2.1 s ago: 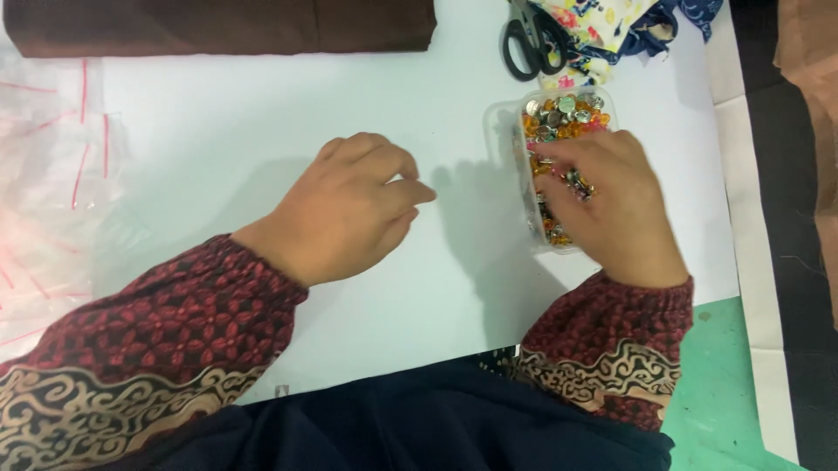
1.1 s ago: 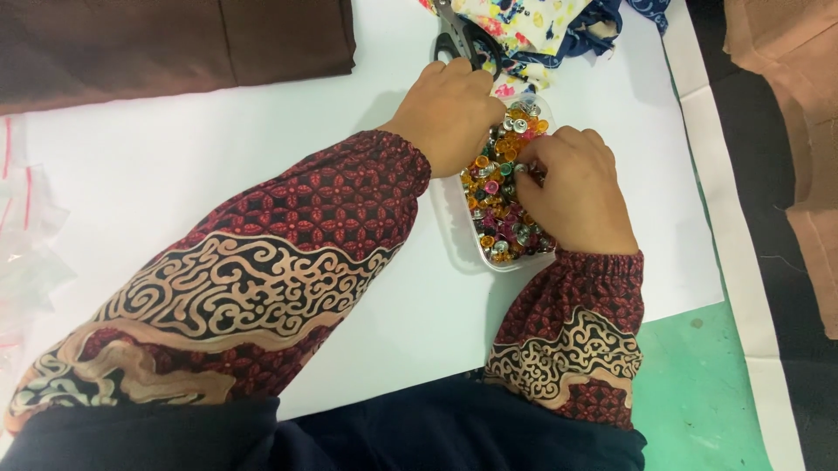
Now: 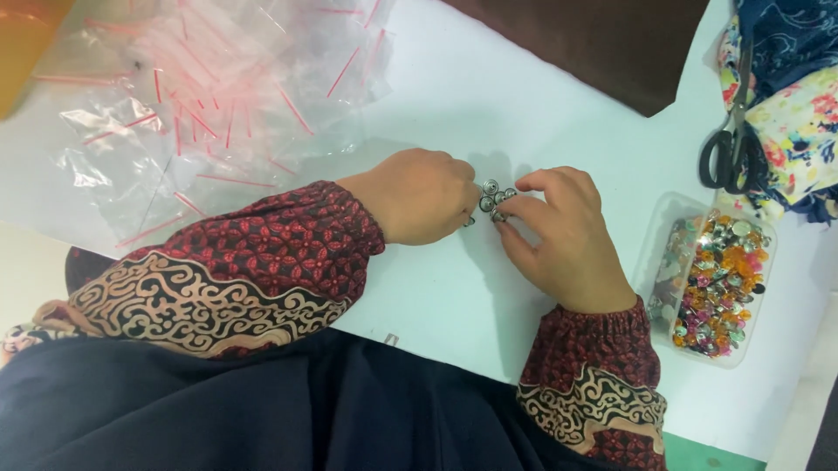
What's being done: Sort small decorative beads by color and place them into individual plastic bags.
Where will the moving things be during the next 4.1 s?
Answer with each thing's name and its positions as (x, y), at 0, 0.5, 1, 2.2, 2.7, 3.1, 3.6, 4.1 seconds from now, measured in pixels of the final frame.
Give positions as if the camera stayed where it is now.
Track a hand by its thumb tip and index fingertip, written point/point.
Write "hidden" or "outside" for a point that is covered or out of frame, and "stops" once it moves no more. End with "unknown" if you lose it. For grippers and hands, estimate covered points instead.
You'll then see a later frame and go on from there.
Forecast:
small clear zip bag: hidden hidden hidden hidden hidden (612, 116) (709, 105) (737, 105)
round silver bead: (499, 216) (523, 211) (523, 211) hidden hidden hidden hidden hidden
left hand: (464, 209)/(454, 212) (454, 194)/(462, 184) (458, 205)/(458, 191) (325, 67)/(320, 51) (327, 65)/(323, 36) (584, 80)/(573, 74) (736, 69)/(661, 96) (678, 162)/outside
right hand: (502, 220)/(507, 210) (539, 207)/(531, 186) (525, 194)/(512, 179) (367, 22)/(369, 4) (378, 11)/(384, 11) (669, 108)/(649, 106) (756, 159)/(725, 136) (730, 140)/(720, 156)

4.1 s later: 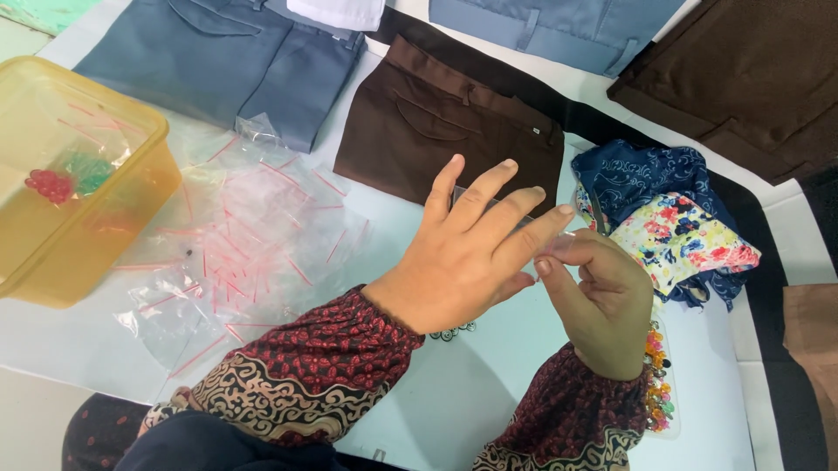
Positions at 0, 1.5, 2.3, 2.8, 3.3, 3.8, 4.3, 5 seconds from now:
small clear zip bag: (540, 242) (537, 244) (534, 241) (534, 244) (525, 226) (515, 230) (528, 238) (477, 267)
left hand: (533, 271)/(565, 209) (537, 280)/(546, 213) (536, 281)/(543, 204) (535, 277)/(542, 201) (528, 233)/(519, 216) (535, 239)/(532, 179) (533, 242)/(547, 194) (477, 285)/(488, 233)
right hand: (545, 258)/(545, 266) (577, 248)/(555, 238) (548, 257)/(531, 262) (549, 253)/(540, 260) (557, 237)/(552, 243) (535, 238)/(531, 245) (538, 236)/(540, 245) (521, 267)/(522, 261)

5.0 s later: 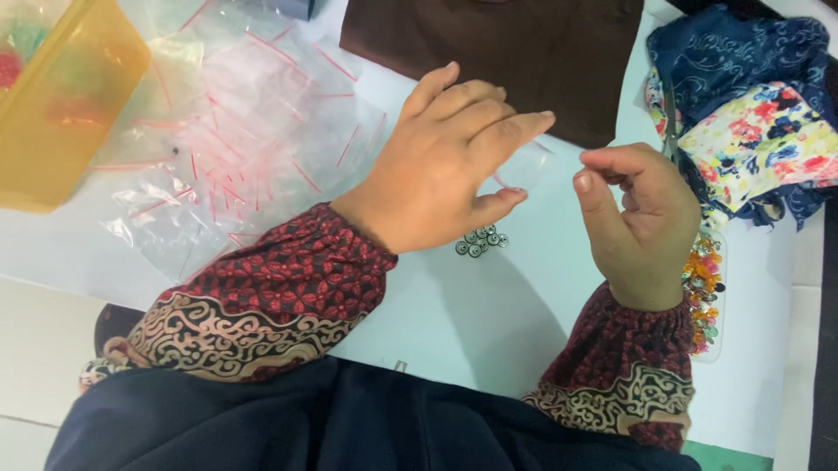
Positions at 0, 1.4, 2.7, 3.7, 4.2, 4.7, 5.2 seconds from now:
small clear zip bag: (521, 170) (470, 223) (458, 213) (466, 219) (467, 243) (461, 221) (454, 213)
left hand: (517, 192)/(542, 123) (461, 243)/(478, 188) (467, 244)/(480, 167) (466, 244)/(482, 186) (472, 272)/(496, 209) (464, 254)/(484, 173) (462, 247)/(481, 173)
right hand: (579, 171)/(579, 162) (492, 233)/(486, 226) (508, 249)/(502, 244) (492, 234)/(485, 232) (503, 246)/(498, 246) (493, 244)/(486, 237) (475, 249)/(467, 243)

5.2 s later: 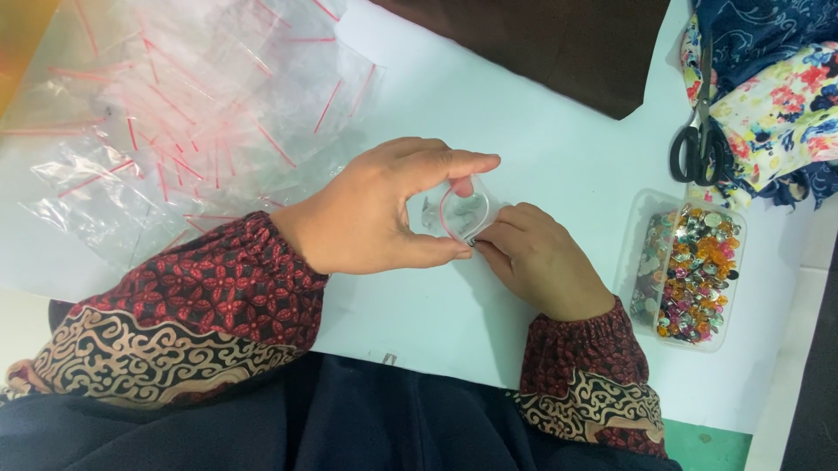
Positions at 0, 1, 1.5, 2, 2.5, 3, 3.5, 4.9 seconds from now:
small clear zip bag: (458, 212) (459, 219) (458, 229) (454, 204) (457, 203) (457, 210) (458, 212) (430, 156)
round silver bead: (474, 242) (512, 237) hidden hidden hidden hidden hidden hidden
left hand: (465, 250)/(494, 166) (466, 257)/(499, 183) (470, 261)/(501, 189) (462, 242)/(491, 159) (458, 236)/(489, 162) (459, 241)/(490, 172) (462, 241)/(492, 173) (443, 196)/(463, 101)
right hand: (477, 242)/(469, 235) (515, 239)/(517, 236) (524, 236)/(525, 233) (468, 224)/(460, 213) (477, 228)/(462, 219) (492, 240)/(467, 232) (488, 244)/(467, 241) (469, 243)/(449, 231)

